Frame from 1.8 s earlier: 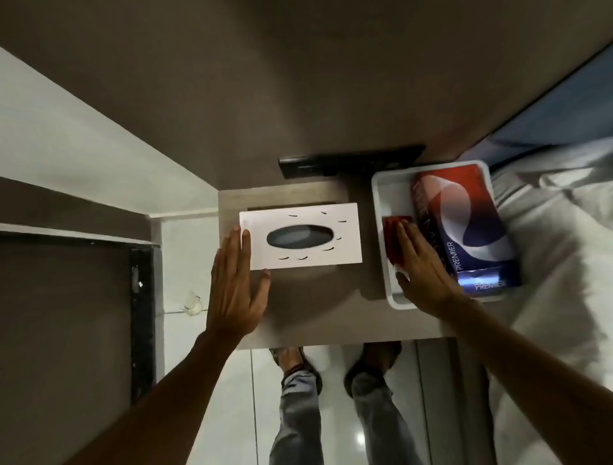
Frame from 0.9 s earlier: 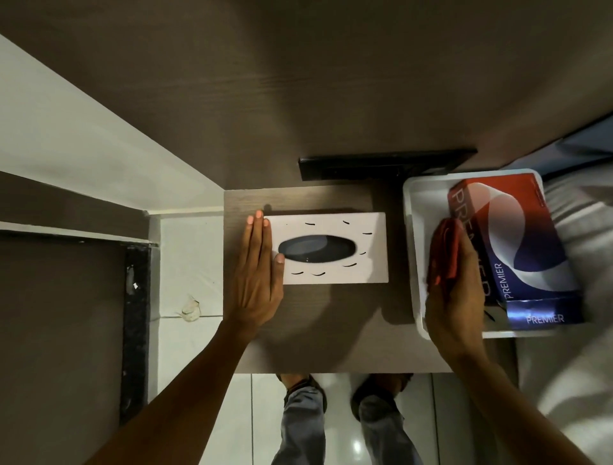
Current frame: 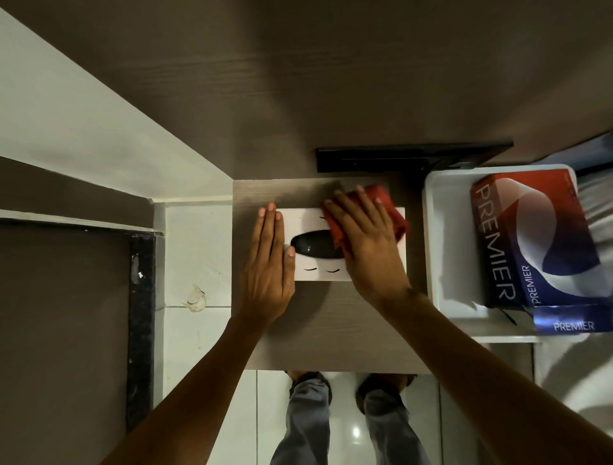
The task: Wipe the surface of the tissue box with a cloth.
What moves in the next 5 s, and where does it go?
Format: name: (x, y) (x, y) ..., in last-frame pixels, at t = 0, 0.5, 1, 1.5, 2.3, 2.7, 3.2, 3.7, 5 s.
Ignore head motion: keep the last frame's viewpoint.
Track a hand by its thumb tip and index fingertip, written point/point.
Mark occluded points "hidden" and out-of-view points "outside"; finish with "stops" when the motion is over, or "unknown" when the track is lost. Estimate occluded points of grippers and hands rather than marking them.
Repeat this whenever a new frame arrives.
red cloth: (364, 219) (388, 226) (377, 219) (401, 236) (374, 281) (338, 281) (348, 272) (336, 272) (390, 273)
right hand: (338, 242)/(333, 200) (361, 249)/(354, 210) (360, 243)/(352, 206) (384, 264)/(375, 226) (373, 309)/(347, 276) (335, 314)/(309, 277) (352, 304)/(316, 277) (334, 305)/(305, 271) (387, 305)/(368, 266)

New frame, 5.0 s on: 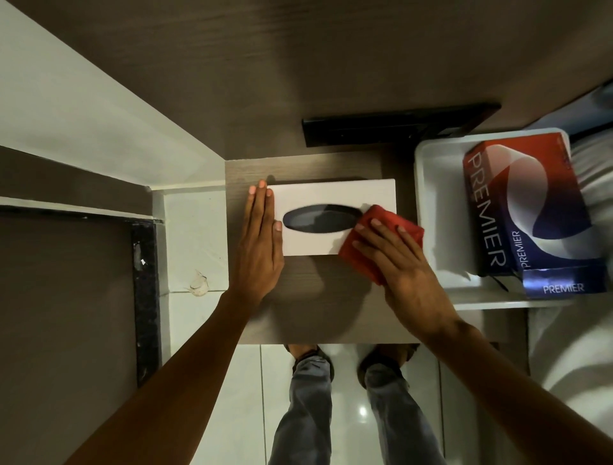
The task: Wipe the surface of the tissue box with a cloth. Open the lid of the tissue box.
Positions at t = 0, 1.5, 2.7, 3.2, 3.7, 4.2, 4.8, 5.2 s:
red cloth: (381, 244) (444, 213) (450, 217) stops
white tissue box lid with oval slot: (324, 218) (324, 218) (323, 220) (323, 219) (327, 238) (325, 307) (324, 300) (331, 302)
left hand: (278, 220)/(263, 191) (278, 221)/(264, 190) (290, 213)/(264, 208) (289, 212)/(264, 210) (290, 238)/(251, 225) (292, 303)/(260, 294) (296, 297)/(261, 288) (349, 299)/(316, 264)
right hand: (380, 276)/(359, 238) (442, 248)/(443, 195) (351, 215)/(397, 201) (352, 213)/(401, 196) (363, 242)/(405, 215) (357, 302)/(394, 282) (358, 297)/(399, 271) (442, 330)/(467, 292)

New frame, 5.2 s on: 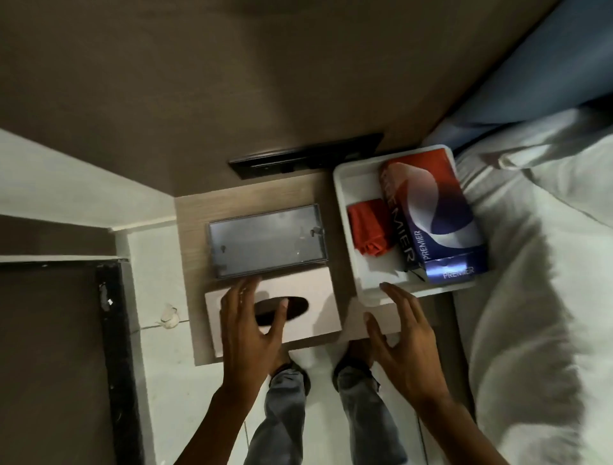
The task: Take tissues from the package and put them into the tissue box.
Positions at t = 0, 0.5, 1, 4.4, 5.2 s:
stack of white tissues: hidden hidden hidden (336, 277) (264, 235)
red and blue Premier tissue package: (433, 214) (433, 214) (440, 201) (428, 216) (428, 216)
left hand: (288, 305)/(258, 279) (431, 282)/(437, 238) (450, 243)/(450, 233) (247, 239)/(296, 246) (244, 235)/(239, 234)
right hand: (366, 320)/(383, 286) (449, 317)/(457, 280) (475, 281)/(477, 249) (393, 249)/(374, 232) (307, 224)/(317, 229)

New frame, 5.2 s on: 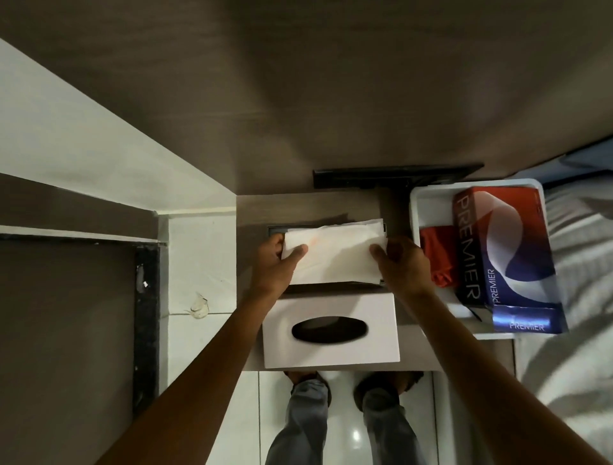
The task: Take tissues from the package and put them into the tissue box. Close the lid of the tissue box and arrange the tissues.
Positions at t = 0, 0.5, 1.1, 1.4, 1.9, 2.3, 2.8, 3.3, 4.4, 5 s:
white tissue box lid with oval slot: (329, 330) (329, 330) (329, 330) (329, 328) (332, 303) (333, 252) (330, 250) (329, 252) stops
left hand: (307, 247)/(300, 245) (307, 240)/(296, 251) (295, 293)/(264, 272) (312, 333)/(269, 315) (293, 300)/(257, 286) (302, 248)/(275, 237) (296, 246)/(272, 233) (296, 251)/(266, 238) (295, 253)/(265, 241) (313, 269)/(264, 228)
right hand: (374, 245)/(383, 251) (368, 244)/(380, 243) (367, 308)/(399, 280) (355, 330)/(392, 304) (365, 293)/(395, 271) (363, 247)/(391, 230) (359, 249)/(391, 231) (356, 248)/(394, 230) (354, 252)/(390, 232) (353, 248)/(370, 220)

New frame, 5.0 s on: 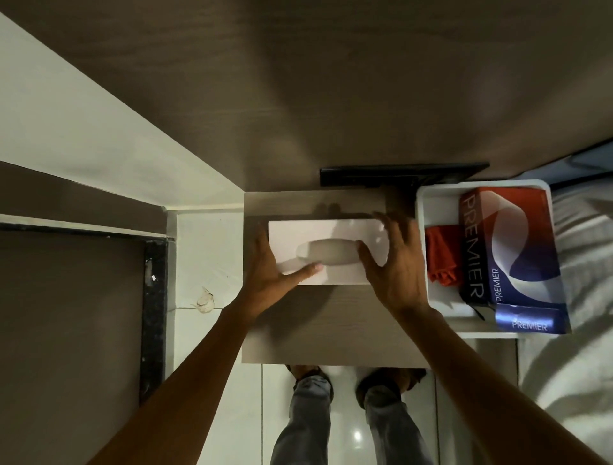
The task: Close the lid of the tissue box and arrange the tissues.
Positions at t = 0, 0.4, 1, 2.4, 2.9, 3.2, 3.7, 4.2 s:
stack of white tissues: (330, 252) (330, 252) (309, 253) (310, 253) (311, 255) (310, 256) (310, 257) (324, 256)
left hand: (318, 265)/(271, 224) (322, 282)/(276, 226) (323, 283)/(274, 218) (323, 281)/(273, 218) (321, 283)/(272, 222) (322, 286)/(272, 221) (320, 283)/(272, 222) (324, 281)/(273, 218)
right hand: (358, 246)/(376, 218) (329, 250)/(334, 239) (334, 253)/(331, 250) (338, 248)/(336, 244) (332, 255)/(335, 245) (340, 247)/(337, 248) (338, 253)/(336, 246) (337, 265)/(339, 260)

